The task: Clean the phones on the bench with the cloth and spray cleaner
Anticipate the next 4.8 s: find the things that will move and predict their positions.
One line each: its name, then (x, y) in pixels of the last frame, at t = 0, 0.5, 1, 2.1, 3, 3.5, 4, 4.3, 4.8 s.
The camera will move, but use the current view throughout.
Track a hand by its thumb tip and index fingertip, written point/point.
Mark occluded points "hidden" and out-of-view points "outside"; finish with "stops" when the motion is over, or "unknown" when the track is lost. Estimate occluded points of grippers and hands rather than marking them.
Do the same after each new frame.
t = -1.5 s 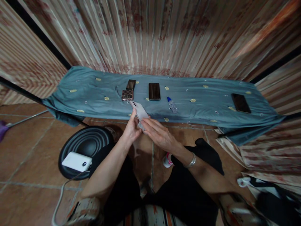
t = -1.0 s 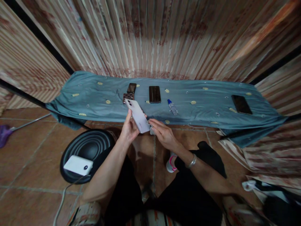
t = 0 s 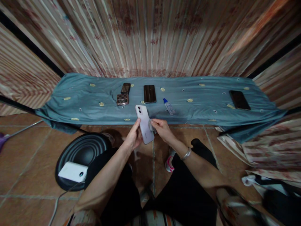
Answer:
smartphone with pale lavender back: (145, 124) (147, 123) (154, 130) (156, 131) (154, 127) (147, 123) (147, 122) (148, 128) (139, 116)
small light grey cleaning cloth: (152, 126) (154, 120) (159, 121) (160, 118) (165, 109) (150, 115) (145, 121) (146, 117) (136, 128)
left hand: (140, 118)/(149, 119) (142, 119)/(154, 119) (152, 126)/(159, 131) (159, 127)/(159, 129) (147, 122)/(158, 123) (140, 119)/(151, 117) (138, 117)/(149, 115) (142, 118)/(152, 115) (125, 113)/(141, 115)
right hand: (149, 120)/(150, 127) (151, 114)/(148, 116) (155, 109)/(151, 108) (161, 113)/(154, 112) (169, 104)/(164, 104) (152, 125)/(143, 120) (150, 125)/(143, 119) (150, 121)/(142, 114) (139, 132)/(131, 126)

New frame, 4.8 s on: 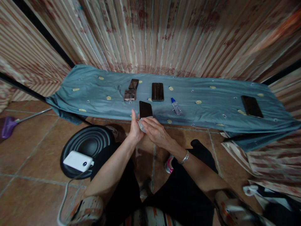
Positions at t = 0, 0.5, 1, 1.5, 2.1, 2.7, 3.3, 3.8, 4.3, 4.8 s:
smartphone with pale lavender back: (146, 113) (140, 112) (144, 111) (149, 113) (153, 114) (152, 111) (141, 106) (141, 107) (150, 113) (150, 118)
small light grey cleaning cloth: (142, 124) (145, 122) (143, 121) (145, 109) (155, 99) (161, 102) (149, 121) (150, 113) (151, 106) (151, 105)
left hand: (133, 108)/(149, 112) (127, 107)/(143, 105) (133, 109)/(146, 108) (141, 111)/(150, 109) (149, 109)/(153, 109) (145, 106)/(149, 108) (134, 102)/(140, 104) (133, 103)/(139, 104) (142, 104)/(149, 108) (145, 106)/(154, 110)
right hand: (145, 128)/(138, 122) (150, 126)/(143, 120) (148, 126)/(141, 119) (147, 118)/(139, 110) (158, 102)/(154, 96) (159, 97)/(157, 99) (146, 110)/(148, 119) unknown

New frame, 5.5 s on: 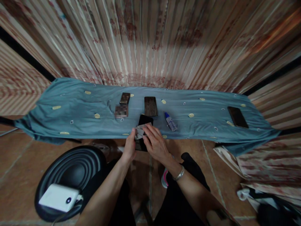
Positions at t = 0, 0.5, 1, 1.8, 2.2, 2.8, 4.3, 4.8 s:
smartphone with pale lavender back: (143, 131) (146, 130) (148, 140) (146, 141) (143, 134) (135, 126) (137, 120) (138, 119)
small light grey cleaning cloth: (140, 132) (142, 130) (148, 123) (147, 124) (153, 122) (142, 142) (149, 136) (142, 142)
left hand: (135, 127)/(141, 129) (135, 128)/(142, 129) (141, 130)/(149, 129) (139, 130)/(148, 131) (137, 129)/(143, 128) (128, 123)/(133, 123) (134, 124)/(130, 122) (136, 123)/(128, 124)
right hand: (144, 137)/(140, 127) (144, 139)/(136, 132) (153, 128)/(146, 120) (152, 128)/(146, 119) (154, 126)/(151, 119) (140, 140)/(140, 137) (151, 133)/(148, 131) (146, 138)/(143, 138)

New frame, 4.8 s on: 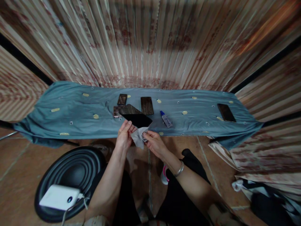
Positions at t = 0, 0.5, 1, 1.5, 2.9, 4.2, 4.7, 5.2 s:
smartphone with pale lavender back: (135, 117) (138, 120) (148, 129) (156, 138) (154, 137) (145, 121) (147, 113) (147, 107)
small light grey cleaning cloth: (140, 137) (153, 128) (156, 126) (162, 121) (160, 123) (152, 132) (151, 123) (150, 117)
left hand: (134, 120)/(127, 122) (136, 123)/(132, 120) (143, 129)/(142, 125) (151, 137)/(151, 132) (149, 135)/(150, 131) (139, 121)/(139, 119) (142, 122)/(140, 118) (141, 119)/(139, 116)
right hand: (143, 132)/(141, 133) (155, 125)/(152, 125) (155, 125)/(154, 126) (161, 119)/(161, 121) (160, 121)/(160, 124) (153, 130)/(150, 129) (151, 120)/(150, 121) (150, 113)/(151, 118)

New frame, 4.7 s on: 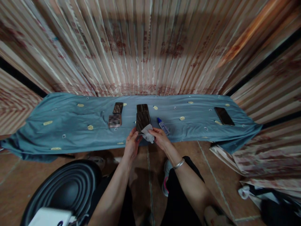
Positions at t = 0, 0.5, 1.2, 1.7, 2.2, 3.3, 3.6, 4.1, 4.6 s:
smartphone with pale lavender back: (143, 122) (143, 116) stops
small light grey cleaning cloth: (148, 133) (147, 126) (148, 123) (152, 120) (143, 130) (137, 148) (139, 146) (131, 143) (139, 150)
left hand: (139, 131)/(137, 128) (138, 129)/(136, 126) (143, 127)/(139, 121) (146, 129)/(139, 121) (137, 125)/(140, 126) (141, 147)/(135, 142) (136, 144)/(132, 142) (129, 138)/(129, 140) (136, 139)/(137, 142)
right hand: (148, 130)/(147, 130) (147, 122)/(148, 127) (150, 122)/(151, 127) (154, 118)/(151, 121) (147, 125)/(144, 128) (135, 141)/(134, 138) (140, 136)/(139, 135) (132, 149)/(125, 144) (142, 142)/(135, 138)

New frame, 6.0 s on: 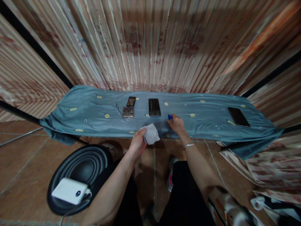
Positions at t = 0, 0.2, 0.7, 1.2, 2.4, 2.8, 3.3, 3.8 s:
small light grey cleaning cloth: (151, 134) (147, 130) (147, 129) (149, 130) (150, 130) (148, 131) stops
small clear spray bottle with blue top: (172, 121) (168, 123) (166, 131) (162, 129) (163, 136) (157, 132) (157, 134) (156, 134)
left hand: (148, 127)/(148, 127) (146, 126)/(145, 124) (142, 124)/(146, 122) (147, 127)/(148, 124) (145, 126)/(150, 124) (145, 127)/(150, 124) stops
right hand: (167, 121)/(168, 117) (165, 117)/(164, 120) (158, 126)/(158, 122) (158, 132)/(156, 123) (157, 130)/(154, 123) (155, 133)/(150, 124) (154, 136)/(149, 130) (154, 135)/(148, 129)

